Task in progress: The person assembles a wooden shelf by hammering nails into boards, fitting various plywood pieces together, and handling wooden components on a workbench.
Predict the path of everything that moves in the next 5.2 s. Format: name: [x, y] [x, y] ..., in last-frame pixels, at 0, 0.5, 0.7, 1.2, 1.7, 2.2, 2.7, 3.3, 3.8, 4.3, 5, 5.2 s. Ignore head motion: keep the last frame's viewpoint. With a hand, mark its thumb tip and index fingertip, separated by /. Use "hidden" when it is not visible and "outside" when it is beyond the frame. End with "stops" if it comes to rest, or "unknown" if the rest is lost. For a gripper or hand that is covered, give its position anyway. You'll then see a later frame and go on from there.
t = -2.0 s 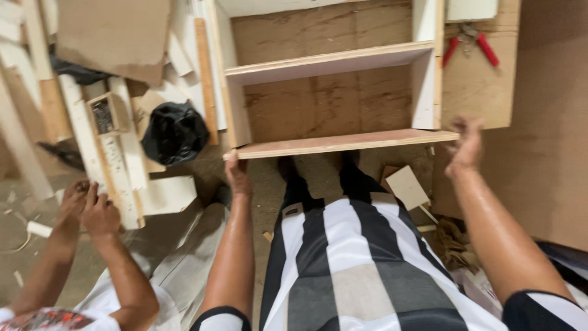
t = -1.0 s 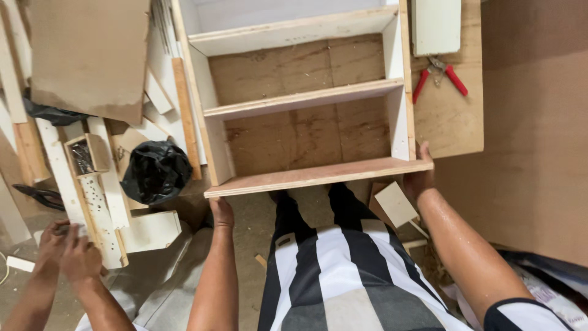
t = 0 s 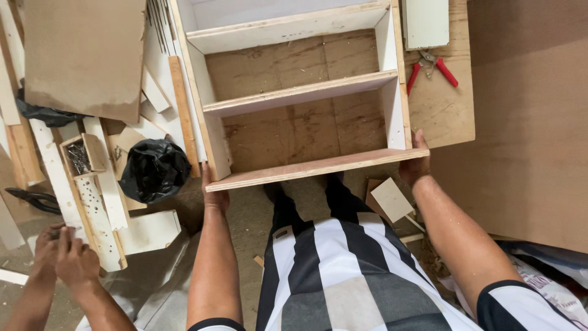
white wooden shelf unit: [292, 51] [290, 48] [289, 47] [289, 42] [287, 38] [297, 3] outside outside outside outside hidden outside
reddish-brown plywood board: [317, 168] [317, 166] [317, 167] [319, 161] [332, 164] [335, 139] [338, 87] outside [321, 69] [291, 90] [268, 63] [268, 63]
left hand: [203, 165]/[217, 159] [213, 165]/[221, 157] [216, 166]/[221, 157] [206, 163]/[215, 157] [172, 170]/[187, 161] [102, 144]/[143, 128] [65, 118]/[95, 99] outside outside outside outside outside
right hand: [422, 130]/[400, 125] [414, 127]/[399, 119] [409, 125]/[396, 118] [413, 119]/[397, 113] [473, 87]/[430, 88] [466, 84]/[470, 75] outside outside [473, 34]/[455, 74] [380, 47]/[379, 73] outside outside

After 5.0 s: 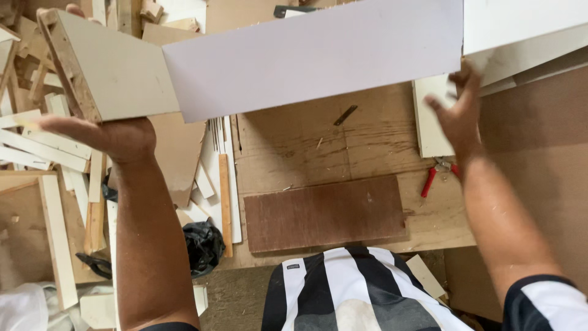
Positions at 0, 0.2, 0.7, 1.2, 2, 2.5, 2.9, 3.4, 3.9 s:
white wooden shelf unit: [317, 60] [319, 55] [332, 83] [346, 120] [330, 154] stops
reddish-brown plywood board: [325, 214] [325, 214] [325, 214] [325, 214] [325, 214] [322, 201] [328, 212] [335, 225] [360, 270]
left hand: [51, 129]/[55, 42] [103, 132]/[105, 72] [159, 131]/[137, 71] [168, 134]/[167, 94] [203, 161]/[198, 138] [272, 207]/[244, 203] [261, 210]/[242, 217] [238, 221]/[251, 225] [201, 227]/[211, 194]
right hand: [423, 101]/[455, 78] [433, 81]/[462, 43] [478, 68]/[493, 49] [504, 82]/[518, 60] [465, 135]/[453, 113] [384, 189]/[397, 186] [389, 186]/[397, 188] [424, 170]/[420, 179] [528, 211]/[500, 155]

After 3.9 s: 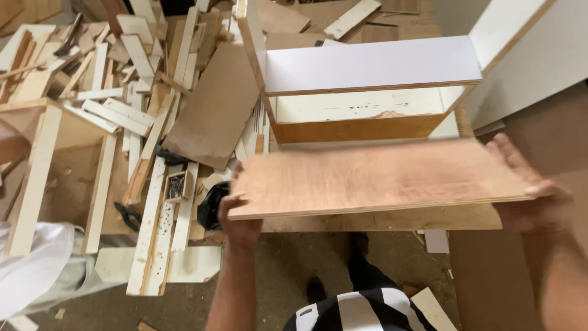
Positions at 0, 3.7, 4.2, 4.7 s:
white wooden shelf unit: [367, 90] [360, 117] [366, 118] [390, 125]
reddish-brown plywood board: [377, 177] outside outside outside
left hand: [237, 182]/[247, 161] outside outside outside

